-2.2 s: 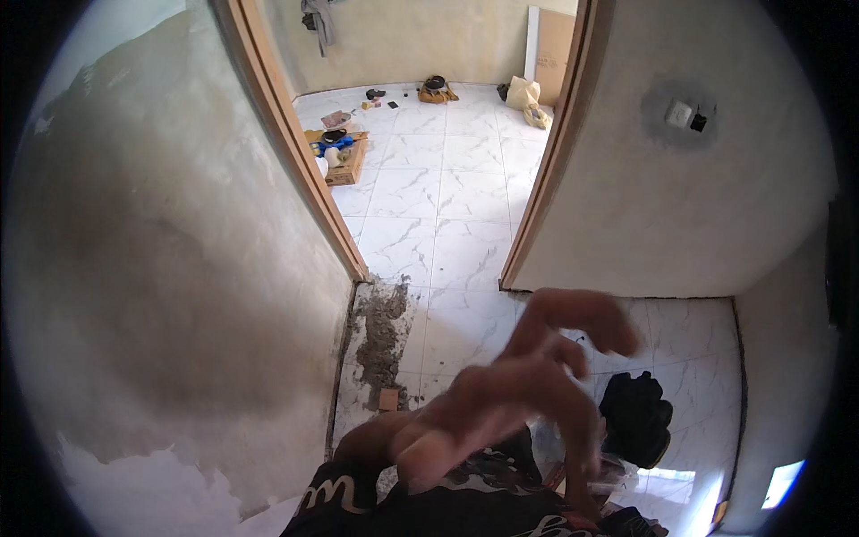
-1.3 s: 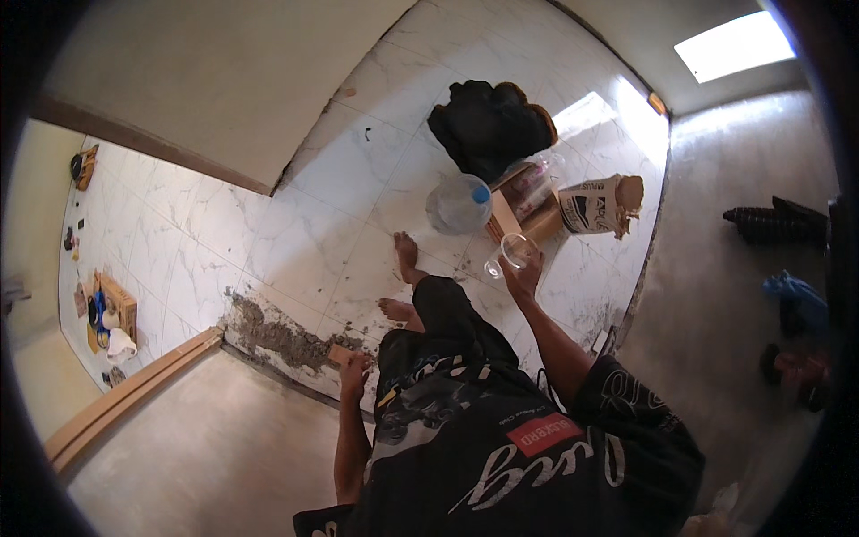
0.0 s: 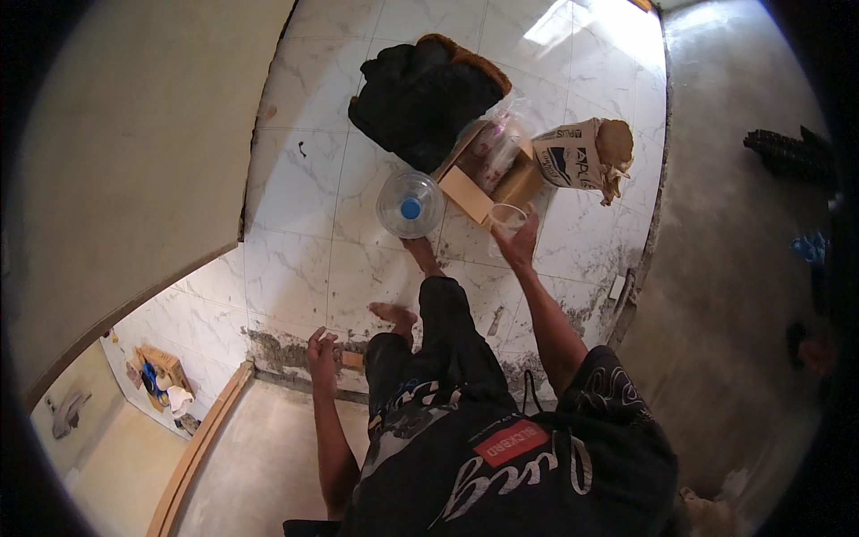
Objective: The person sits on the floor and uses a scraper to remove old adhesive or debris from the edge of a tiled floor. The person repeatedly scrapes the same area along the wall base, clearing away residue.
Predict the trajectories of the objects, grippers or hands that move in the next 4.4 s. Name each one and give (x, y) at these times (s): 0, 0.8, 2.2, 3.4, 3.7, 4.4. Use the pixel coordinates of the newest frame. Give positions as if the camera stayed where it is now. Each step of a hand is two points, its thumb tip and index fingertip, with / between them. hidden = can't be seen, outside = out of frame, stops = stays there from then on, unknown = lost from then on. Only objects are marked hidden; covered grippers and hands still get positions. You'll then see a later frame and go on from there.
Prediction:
clear plastic cup: (506, 220) (527, 192) (417, 195) hidden hidden hidden
left hand: (331, 337)/(326, 330) (354, 356)/(348, 350) (371, 387)/(371, 384) (429, 349)/(429, 346) (439, 299)/(436, 300) (542, 331)/(545, 323)
right hand: (496, 228)/(527, 205) (521, 185)/(547, 190) (410, 192)/(425, 178) (230, 305)/(231, 298) (278, 387)/(281, 385) (498, 400)/(502, 396)

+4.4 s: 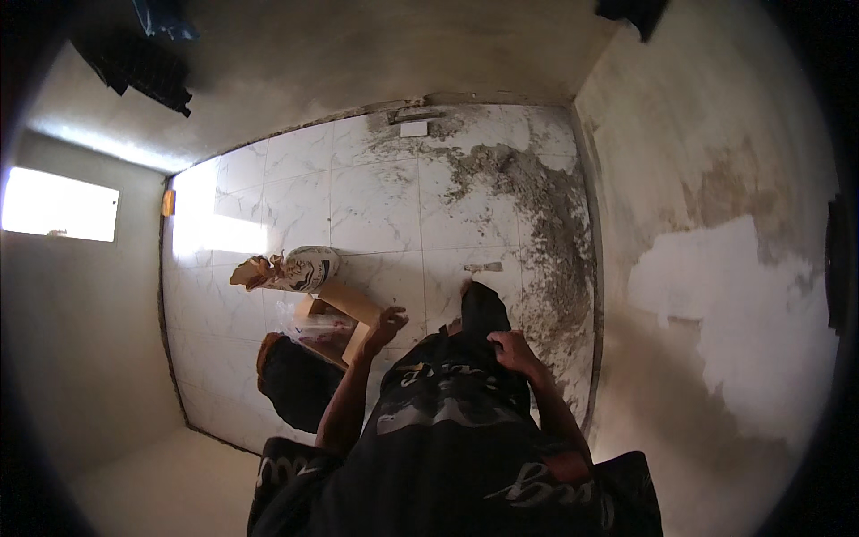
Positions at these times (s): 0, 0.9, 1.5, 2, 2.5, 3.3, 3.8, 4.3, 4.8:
white rectangular tile piece: (413, 129) (413, 129) (413, 129) (413, 129) (413, 129) (403, 153) (394, 149) (385, 144) (385, 144)
dark metal chisel: hidden hidden hidden (495, 154) (495, 154) (495, 154) (471, 150) (450, 148) (390, 146)
left hand: (407, 320)/(406, 310) (354, 188)/(358, 201) (420, 192)/(428, 186) (368, 174)/(373, 173) (411, 139)/(407, 130) (402, 167)/(399, 154) (396, 161)/(387, 147) (430, 128)/(433, 135) (381, 132)/(387, 133)
right hand: (494, 347)/(490, 341) (439, 189)/(447, 193) (429, 111)/(434, 121) (481, 182)/(483, 190) (486, 241)/(492, 243) (424, 121)/(425, 116) (519, 169)/(526, 167) (448, 132)/(452, 129) (406, 125)/(405, 118)

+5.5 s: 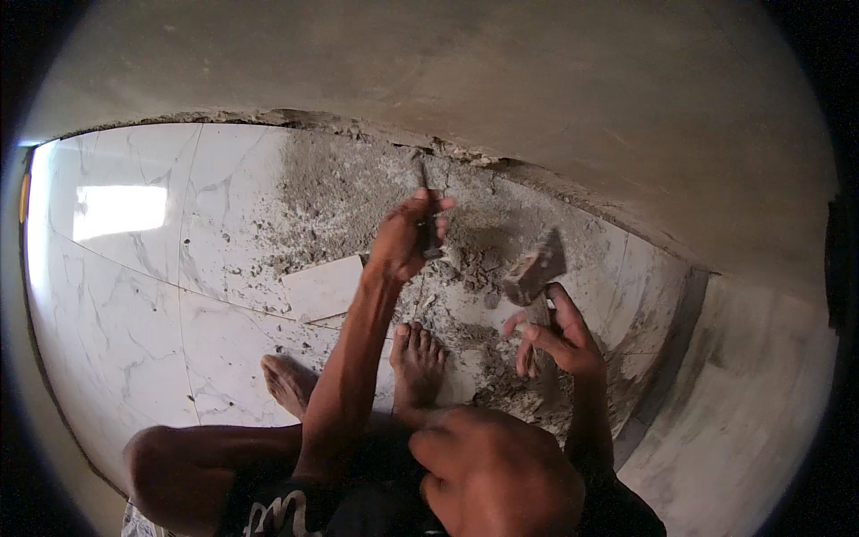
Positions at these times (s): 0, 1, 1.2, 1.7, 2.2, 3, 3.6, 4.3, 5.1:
dark metal chisel: (425, 205) (491, 195) (488, 187) (499, 186) (497, 207) (493, 199) (499, 196) (511, 196) (497, 191)
hatchet with wooden handle: (537, 293) (532, 275) (550, 293) (563, 310) (544, 289) (527, 317) (551, 353) (565, 350) (552, 295)
left hand: (418, 191)/(436, 197) (457, 169)/(472, 173) (452, 164)/(468, 169) (466, 161)/(482, 166) (466, 184)/(484, 189) (464, 176)/(483, 180) (467, 176)/(484, 181) (479, 172)/(495, 176) (470, 170)/(485, 174)
right hand: (529, 327)/(527, 294) (501, 279)/(519, 263) (498, 282)/(513, 263) (517, 270)/(529, 259) (509, 286)/(522, 276) (519, 291)/(525, 271) (526, 297)/(529, 284) (535, 307)/(544, 296) (510, 286)/(521, 270)

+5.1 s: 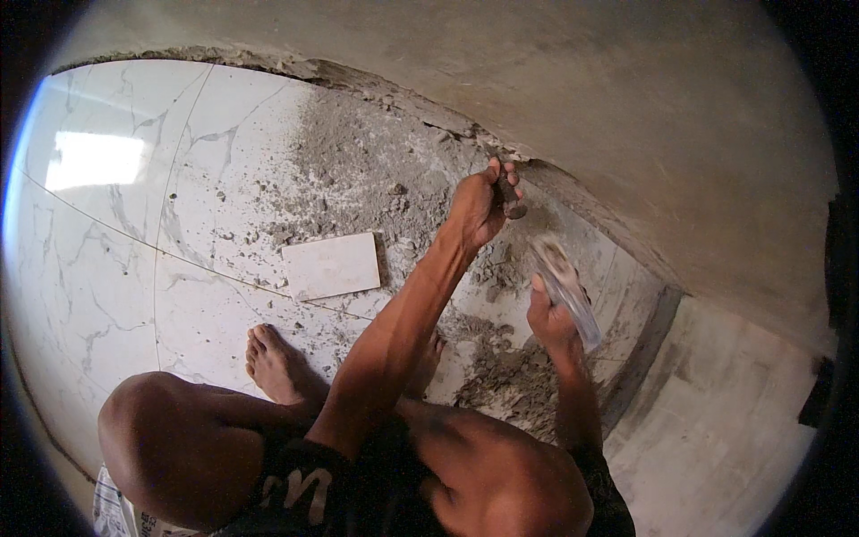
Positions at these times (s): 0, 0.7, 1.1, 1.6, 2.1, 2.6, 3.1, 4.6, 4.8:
dark metal chisel: (506, 187) (493, 191) (503, 209) (520, 203) (503, 192) (511, 189) (513, 197) (538, 194) (532, 194)
hatchet with wooden handle: (562, 295) (565, 276) (566, 285) (568, 291) (535, 276) (520, 265) (542, 274) (606, 331) (565, 257)
left hand: (498, 163)/(512, 169) (488, 164)/(503, 171) (498, 191)/(516, 198) (505, 180)/(526, 190) (500, 172)/(523, 175) (506, 171)/(524, 176) (503, 176)/(522, 183) (519, 168)/(537, 176) (517, 168)/(535, 175)
right hand: (528, 282)/(539, 268) (533, 261)/(538, 257) (543, 285)/(543, 277) (542, 291)/(547, 289) (526, 291)/(541, 275) (523, 281)/(539, 266) (529, 279)/(541, 270) (572, 292)/(555, 296) (552, 267)/(552, 271)

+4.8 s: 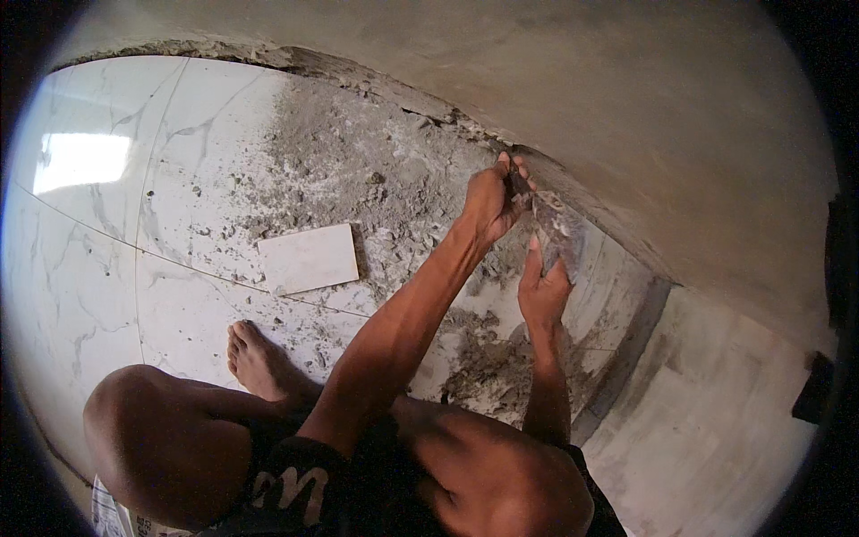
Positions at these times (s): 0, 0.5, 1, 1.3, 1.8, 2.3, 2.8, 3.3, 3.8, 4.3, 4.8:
dark metal chisel: (517, 181) (522, 186) (513, 178) (519, 177) (520, 181) (512, 185) (494, 187) (481, 189) (484, 190) stops
hatchet with wooden handle: (552, 247) (580, 312) (550, 243) (558, 247) (555, 239) (565, 263) (549, 271) (521, 273) (494, 294) (475, 341) (495, 312)
left hand: (501, 155)/(520, 162) (505, 157)/(523, 165) (501, 153)/(519, 162) (505, 152)/(522, 160) (506, 156)/(522, 163) (502, 164)/(518, 173) (486, 162)/(506, 171) (484, 167)/(503, 179) (485, 159)/(502, 167) stops
right hand: (538, 258)/(538, 261) (540, 271)/(541, 268) (528, 255)/(535, 243) (526, 259)/(536, 251) (534, 249)/(539, 243) (543, 255)/(552, 245) (525, 282)/(542, 263) (524, 285)/(544, 261) (514, 311)/(524, 286) (511, 313)/(518, 309) (518, 302)/(526, 306)

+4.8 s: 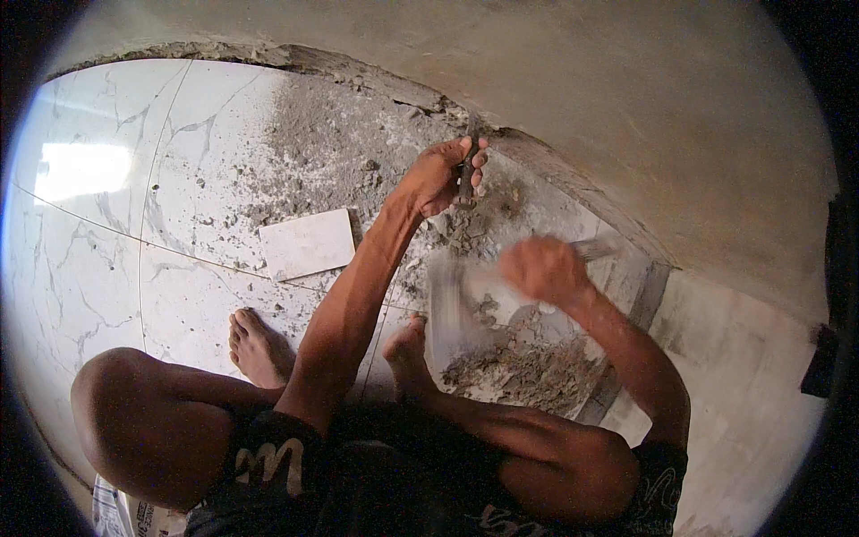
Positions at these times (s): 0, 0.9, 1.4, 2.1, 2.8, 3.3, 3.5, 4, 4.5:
dark metal chisel: (468, 166) (455, 168) (477, 170) (483, 172) (490, 171) (488, 171) (488, 170) (485, 179) (491, 170)
hatchet with wooden handle: (483, 285) (495, 259) (504, 262) (487, 267) (513, 249) (503, 295) (501, 308) (494, 293) (476, 322)
left hand: (465, 139)/(480, 148) (455, 145)/(468, 153) (478, 148)/(494, 156) (484, 146)/(500, 155) (488, 142)/(504, 151) (488, 144)/(505, 151) (485, 142)/(502, 150) (486, 158)/(500, 165) (489, 146)/(504, 155)
right hand: (505, 274)/(513, 276) (514, 272)/(530, 255) (526, 282)/(539, 254) (511, 282)/(524, 260) (528, 268)/(542, 267) (525, 285)/(538, 282) (526, 281)/(534, 279) (515, 294)/(529, 283) (504, 305)/(512, 292)

